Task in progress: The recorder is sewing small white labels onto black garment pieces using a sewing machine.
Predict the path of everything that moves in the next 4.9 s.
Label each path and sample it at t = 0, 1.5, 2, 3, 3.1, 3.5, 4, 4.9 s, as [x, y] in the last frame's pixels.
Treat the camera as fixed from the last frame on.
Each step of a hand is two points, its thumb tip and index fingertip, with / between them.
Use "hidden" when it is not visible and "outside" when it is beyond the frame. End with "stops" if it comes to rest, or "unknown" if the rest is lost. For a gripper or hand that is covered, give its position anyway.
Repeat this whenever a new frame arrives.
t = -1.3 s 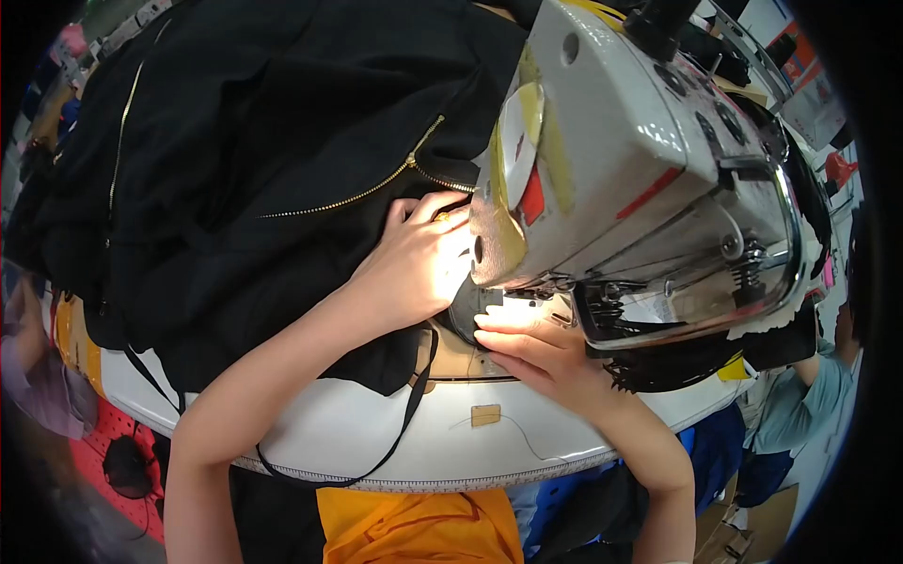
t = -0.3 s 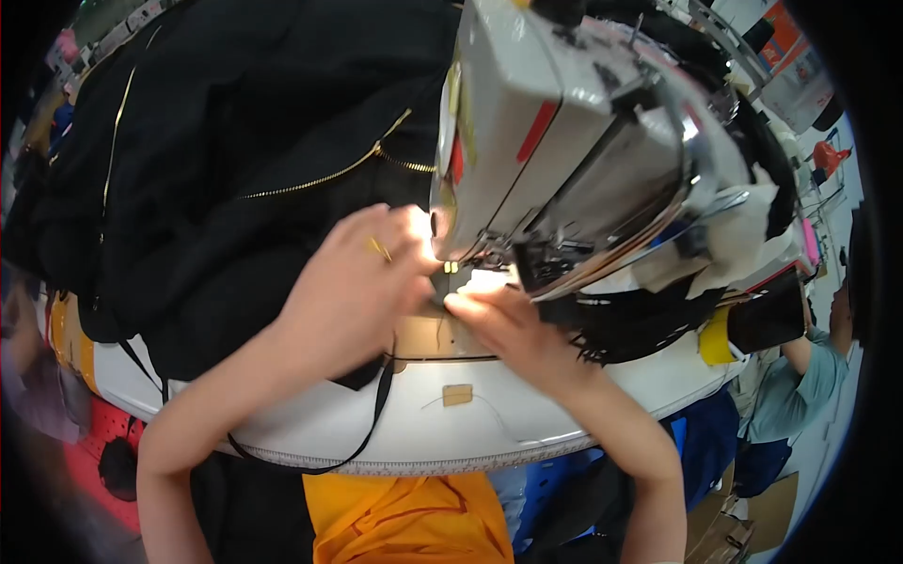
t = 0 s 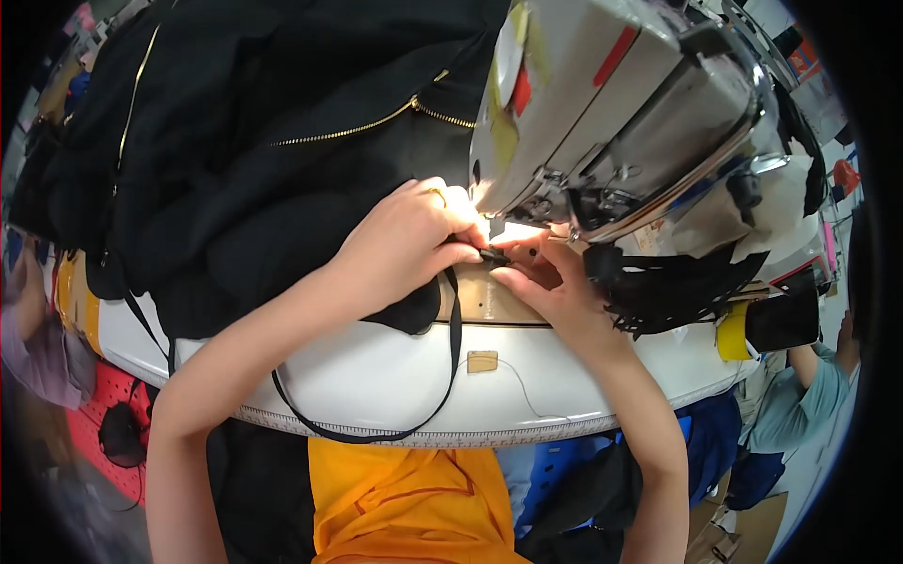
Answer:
black garment with gold zipper and straps: [317, 162] [318, 150] [317, 138] [275, 210] [266, 206] [266, 173] [269, 165] [274, 242]
left hand: [472, 256]/[470, 246] [434, 225]/[456, 229] [418, 221]/[439, 214] [234, 192]/[226, 147] [217, 213]/[215, 196] [241, 376]/[239, 283] [215, 318]/[195, 306] [359, 353]/[362, 283]
right hand: [493, 278]/[497, 254] [516, 263]/[508, 237] [543, 250]/[540, 234] [422, 320]/[376, 283] [405, 333]/[352, 315] [287, 331]/[269, 271] [275, 313]/[253, 268] [440, 497]/[399, 473]

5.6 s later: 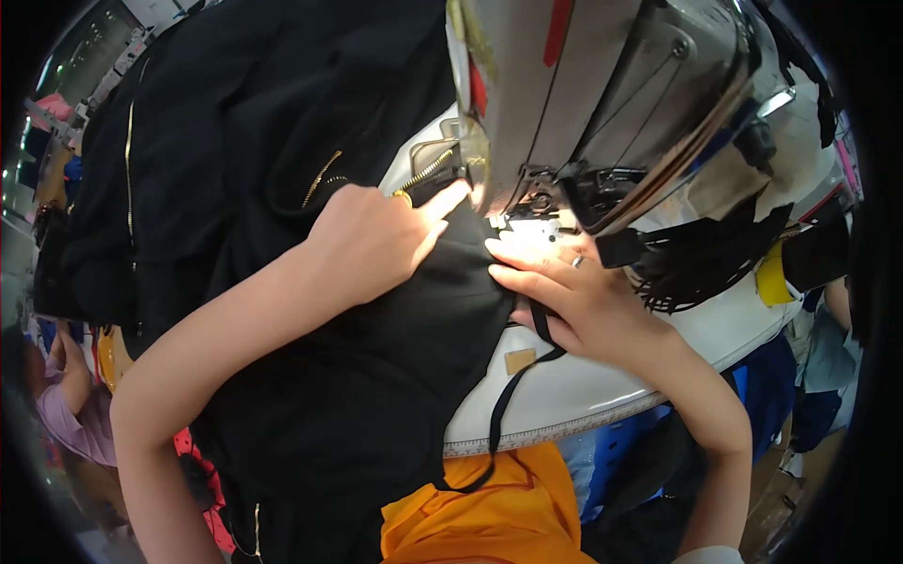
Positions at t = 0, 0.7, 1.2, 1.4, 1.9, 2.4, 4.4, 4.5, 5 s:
black garment with gold zipper and straps: [339, 310] [365, 299] [356, 315] [361, 321] [371, 252] [342, 333] [312, 309] [313, 300] [328, 244]
small white label: hidden hidden hidden hidden [668, 310] [454, 250] [512, 286] [508, 285] [488, 263]
left hand: [429, 235]/[448, 186] [416, 223]/[439, 200] [363, 229]/[403, 202] [364, 250]/[421, 215] [445, 331]/[474, 305] [430, 250]/[457, 233] [481, 315]/[500, 282] [478, 318]/[501, 283] [458, 284]/[486, 251]
right hand: [520, 312]/[497, 276] [531, 338]/[477, 310] [662, 203]/[662, 193] [666, 198]/[671, 195] [674, 296]/[670, 295] [547, 280]/[509, 256] [574, 298]/[523, 259] [573, 304]/[524, 265] [548, 292]/[516, 253]

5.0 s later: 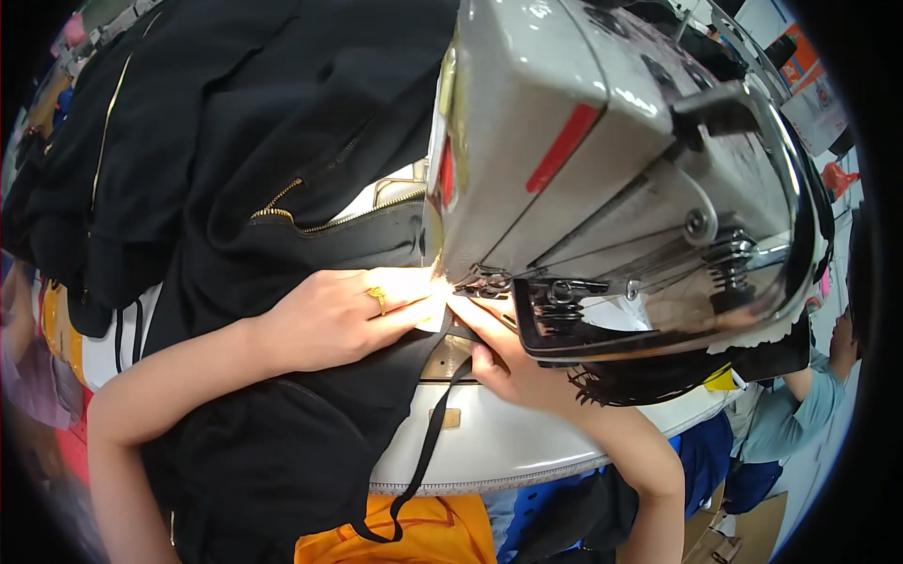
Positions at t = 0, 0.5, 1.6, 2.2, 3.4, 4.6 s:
black garment with gold zipper and straps: [275, 268] [278, 266] [257, 322] [254, 297] [235, 300] [283, 261]
small white label: [432, 313] [431, 314] [410, 376] [422, 317] [426, 292] hidden
left hand: [398, 329]/[432, 301] [393, 333]/[427, 306] [397, 383]/[438, 376] [408, 295]/[392, 284] [386, 328]/[423, 296] [390, 313]/[417, 284]
right hand: [487, 350]/[462, 307] [490, 351]/[462, 307] [485, 378]/[440, 345] [487, 366]/[446, 331] [478, 342]/[448, 303] [469, 319]/[465, 290]

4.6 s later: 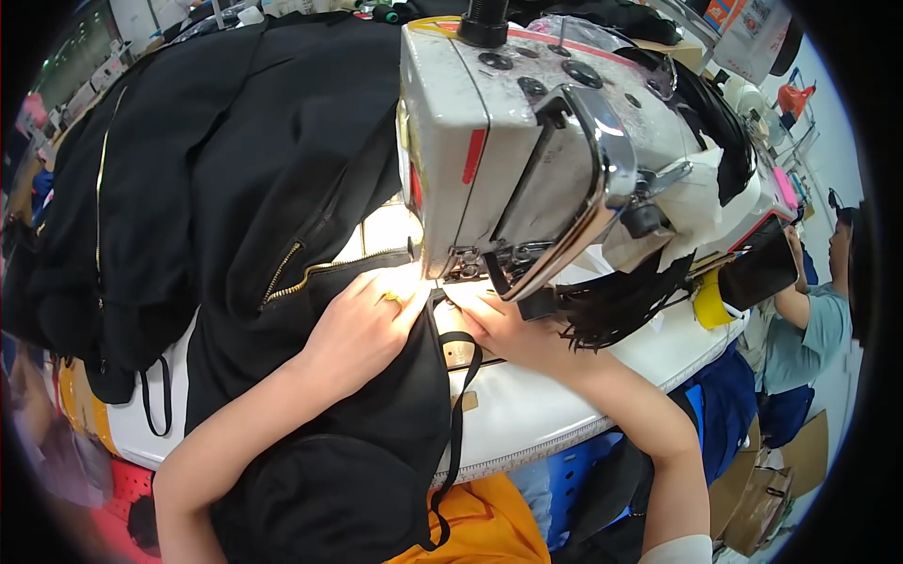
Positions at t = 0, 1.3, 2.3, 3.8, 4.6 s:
black garment with gold zipper and straps: [289, 296] [235, 328] [258, 324] [266, 330] [281, 308]
small white label: hidden [394, 343] [417, 350] [411, 351] [418, 327]
left hand: [393, 325]/[411, 294] [390, 290]/[379, 259] [402, 333]/[408, 321] [390, 344]/[417, 319] [398, 322]/[417, 300]
right hand: [465, 318]/[456, 292] [438, 373]/[417, 340] [454, 358]/[435, 331] [463, 356]/[438, 323] [470, 330]/[448, 304]

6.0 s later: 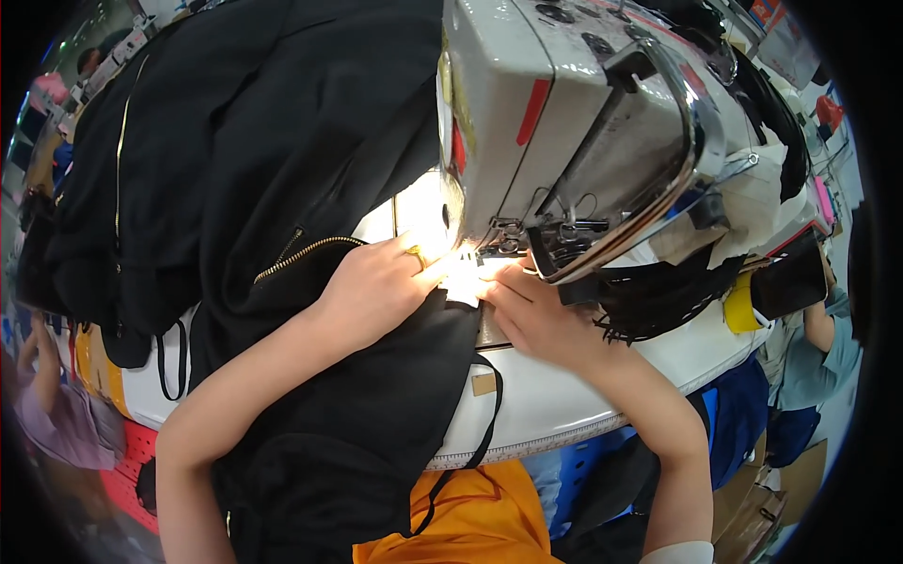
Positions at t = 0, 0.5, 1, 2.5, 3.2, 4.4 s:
black garment with gold zipper and straps: [303, 275] [298, 280] [287, 303] [290, 314] [266, 331] [274, 264]
small white label: [464, 283] [469, 283] [446, 331] [442, 347] [426, 422] hidden
left hand: [417, 285]/[439, 266] [425, 281]/[439, 264] [420, 325]/[437, 304] [406, 320]/[408, 299] [382, 356]/[390, 336] [267, 415]/[286, 386]
right hand: [492, 306]/[499, 303] [506, 305]/[501, 301] [503, 328]/[469, 316] [447, 343]/[449, 315] [404, 413]/[386, 379] [336, 331]/[302, 304]

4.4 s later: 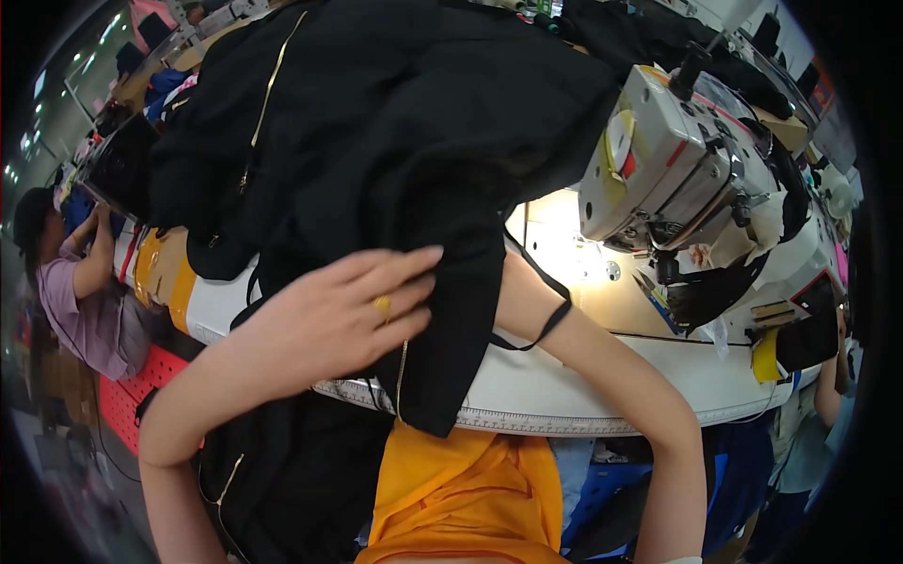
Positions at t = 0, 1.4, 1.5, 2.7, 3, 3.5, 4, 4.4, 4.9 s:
black garment with gold zipper and straps: [423, 219] [453, 136] [452, 143] [457, 155] [453, 152] [455, 162] stops
left hand: [383, 343]/[413, 319] [537, 212]/[543, 182] [538, 234]/[546, 197] [512, 259]/[548, 239] [523, 212]/[552, 208] [515, 259]/[538, 238] [525, 274]/[551, 252] [538, 276]/[559, 264] [532, 286]/[558, 268]
right hand: [449, 295]/[423, 265] [659, 289]/[655, 266] [667, 297]/[663, 274] [609, 289]/[597, 259] [581, 329]/[570, 303] [595, 314]/[587, 280] [577, 317]/[564, 290] [587, 315]/[576, 287] [589, 323]/[579, 298]

